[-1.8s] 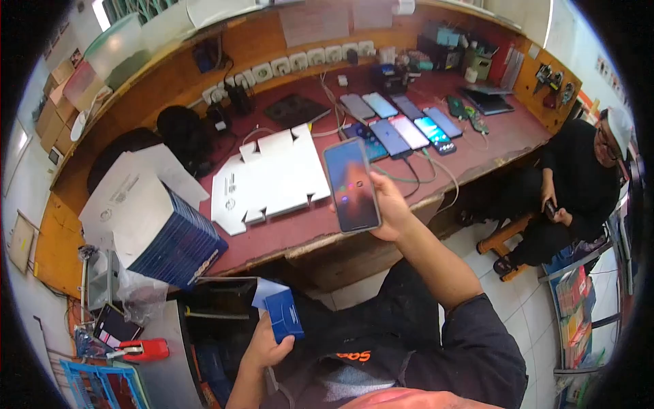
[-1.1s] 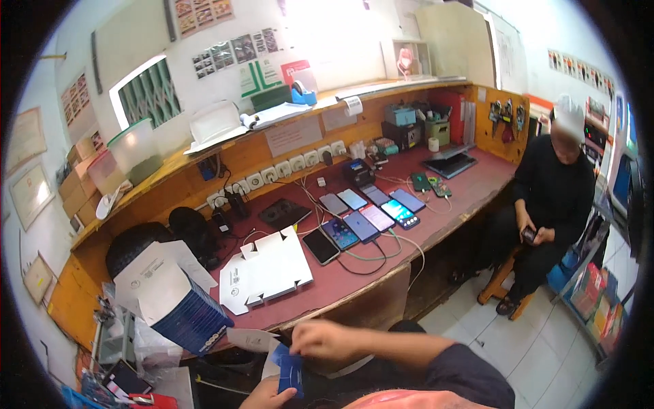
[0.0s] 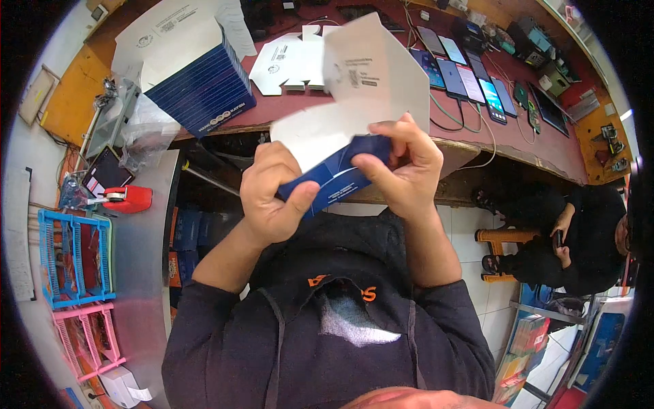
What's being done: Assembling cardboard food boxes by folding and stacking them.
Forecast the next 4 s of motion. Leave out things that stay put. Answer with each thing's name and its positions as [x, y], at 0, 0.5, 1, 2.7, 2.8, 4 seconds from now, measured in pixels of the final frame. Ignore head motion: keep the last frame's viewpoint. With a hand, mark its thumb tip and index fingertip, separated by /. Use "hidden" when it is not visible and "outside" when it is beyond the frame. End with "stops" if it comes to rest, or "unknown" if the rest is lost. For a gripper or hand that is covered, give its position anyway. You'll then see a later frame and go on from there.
blue and white cardboard food box: [337, 138] [367, 59] [177, 25] [178, 32] [180, 33] [163, 51]
left hand: [322, 185]/[296, 190] [335, 160]/[319, 128] [158, 82]/[154, 70] [206, 37]/[198, 47] [206, 39]/[198, 50] [127, 82]/[121, 74]
right hand: [358, 165]/[371, 133] [404, 112]/[435, 80] [226, 5]/outside [232, 48]/[213, 45] [233, 47]/[215, 42] [214, 20]/[228, 12]

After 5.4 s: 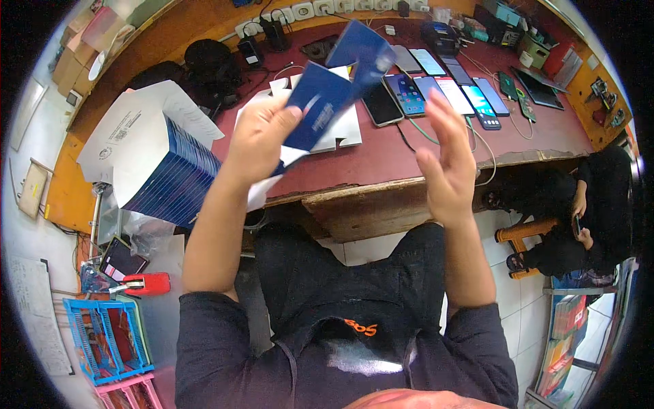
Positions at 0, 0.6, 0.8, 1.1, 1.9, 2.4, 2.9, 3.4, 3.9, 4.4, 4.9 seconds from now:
blue and white cardboard food box: [319, 107] [342, 175] [347, 171] [340, 153] [306, 166] [303, 191] [330, 209] [331, 224] [326, 222] [298, 190] [347, 196]
left hand: [301, 107]/[319, 111] [327, 168]/[328, 181] [326, 171]/[320, 186] [322, 165]/[320, 181] [327, 182]/[348, 165] [282, 184]/[308, 161] [337, 240]/[362, 203] [327, 223]/[341, 197] [323, 220]/[334, 200] [348, 250]/[348, 229] [313, 259]/[300, 251]
right hand: [418, 152]/[430, 111] [354, 172]/[337, 141] [356, 156]/[348, 137] [367, 158]/[364, 140] [328, 227]/[337, 181] [349, 258]/[367, 171] [384, 261]/[360, 215] [445, 266]/[387, 235] [401, 259]/[368, 225] [359, 271]/[353, 219] [391, 194]/[387, 181]

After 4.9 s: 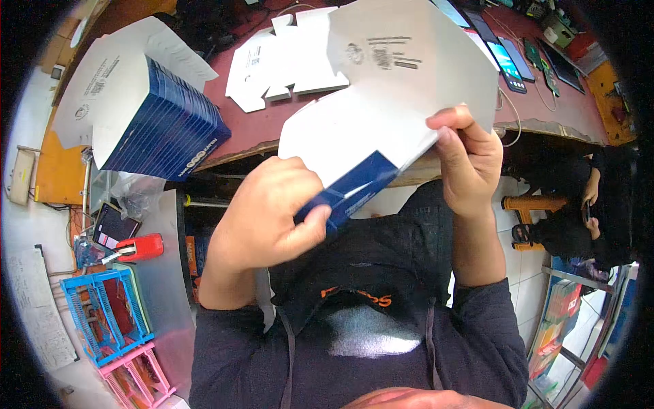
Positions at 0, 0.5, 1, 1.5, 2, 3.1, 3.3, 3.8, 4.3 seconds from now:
blue and white cardboard food box: [368, 138] [332, 114] [176, 81] [99, 93] [91, 126] [99, 113] [101, 104] [112, 88] [111, 89]
left hand: [323, 216]/[307, 206] [306, 163]/[283, 179] [288, 184]/[249, 176] [103, 159]/[97, 145] [102, 150]/[74, 158] [142, 124]/[126, 130] [139, 123]/[127, 126] [139, 83]/[132, 82] [155, 76]/[160, 84]
right hand: [427, 138]/[421, 123] [401, 132]/[425, 98] [311, 96]/[314, 33] [128, 44]/[127, 27] [116, 77]/[120, 43] [159, 116]/[153, 115] [158, 115]/[152, 112] [171, 79]/[152, 81] [161, 76]/[148, 69]

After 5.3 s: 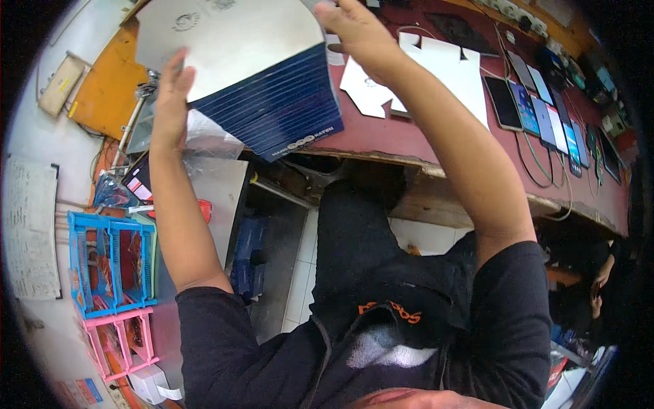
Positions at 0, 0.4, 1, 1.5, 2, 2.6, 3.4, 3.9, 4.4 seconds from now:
blue and white cardboard food box: [439, 80] [439, 80] [454, 87] [496, 114] [533, 203] [528, 205] [552, 190] [563, 217] [564, 233]
stack of nested blue food boxes: [276, 110] [276, 94] stops
left hand: [193, 64]/[184, 49] [391, 133]/[389, 101] [442, 107]/[430, 104] [489, 95]/[493, 95] [509, 204]/[502, 207] [506, 195]/[493, 203] [522, 217]/[526, 157] [524, 229]/[532, 173] [517, 218]/[531, 199]
right hand: [328, 12]/outside [509, 202]/[508, 203] [449, 252]/[449, 248] [510, 229]/[520, 215] [534, 201]/[540, 182] [528, 206]/[531, 185] [514, 269]/[525, 265] [507, 290]/[529, 244] [511, 291]/[517, 266]

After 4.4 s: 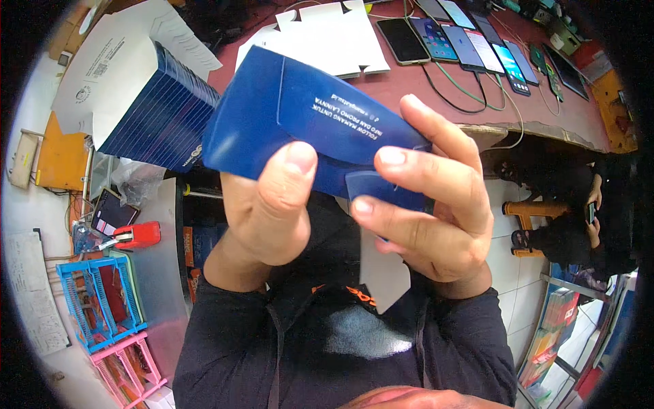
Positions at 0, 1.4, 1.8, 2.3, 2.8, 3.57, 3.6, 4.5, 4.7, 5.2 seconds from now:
blue and white cardboard food box: [312, 128] [326, 190] [328, 199] [298, 156] [333, 130] [192, 87] [178, 82] [117, 76] [111, 82] [90, 113]
left hand: [298, 144]/[321, 112] [298, 184]/[338, 158] [347, 204]/[372, 175] [341, 221]/[356, 204] [281, 237]/[273, 225] [279, 163]/[241, 184] [288, 156]/[251, 176] [111, 130]/[102, 113] [98, 139]/[93, 120] [96, 135]/[74, 125]
right hand: [366, 242]/[360, 206] [431, 250]/[396, 202] [396, 265]/[380, 207] [383, 222]/[367, 169] [402, 124]/[403, 94] [307, 161]/[291, 65] [314, 147]/[295, 46] [132, 17]/[127, 9] [131, 26]/[131, 18] [121, 93]/[118, 51]

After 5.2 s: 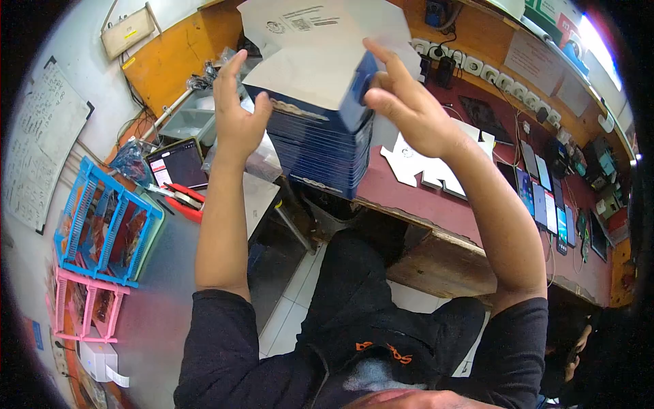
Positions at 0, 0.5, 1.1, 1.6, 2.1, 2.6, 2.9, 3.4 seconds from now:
blue and white cardboard food box: [307, 72] [325, 66] [342, 69] [330, 70] [340, 76] [335, 81] stops
stack of nested blue food boxes: [319, 151] [319, 151] [319, 151] [329, 149] [337, 150] [325, 144] stops
left hand: [276, 93]/[258, 58] [348, 107]/[332, 103] [364, 85]/[343, 89] [285, 45]/[279, 40] [283, 79]/[286, 64] [254, 165]/[248, 128] [400, 344]/[444, 279] [367, 397]/[433, 383]
right hand: [369, 98]/[371, 51] [365, 124]/[355, 116] [378, 117]/[371, 96] [389, 102]/[386, 79] [382, 72]/[386, 59] [427, 187]/[420, 147] [417, 350]/[413, 285] outside/[379, 372]

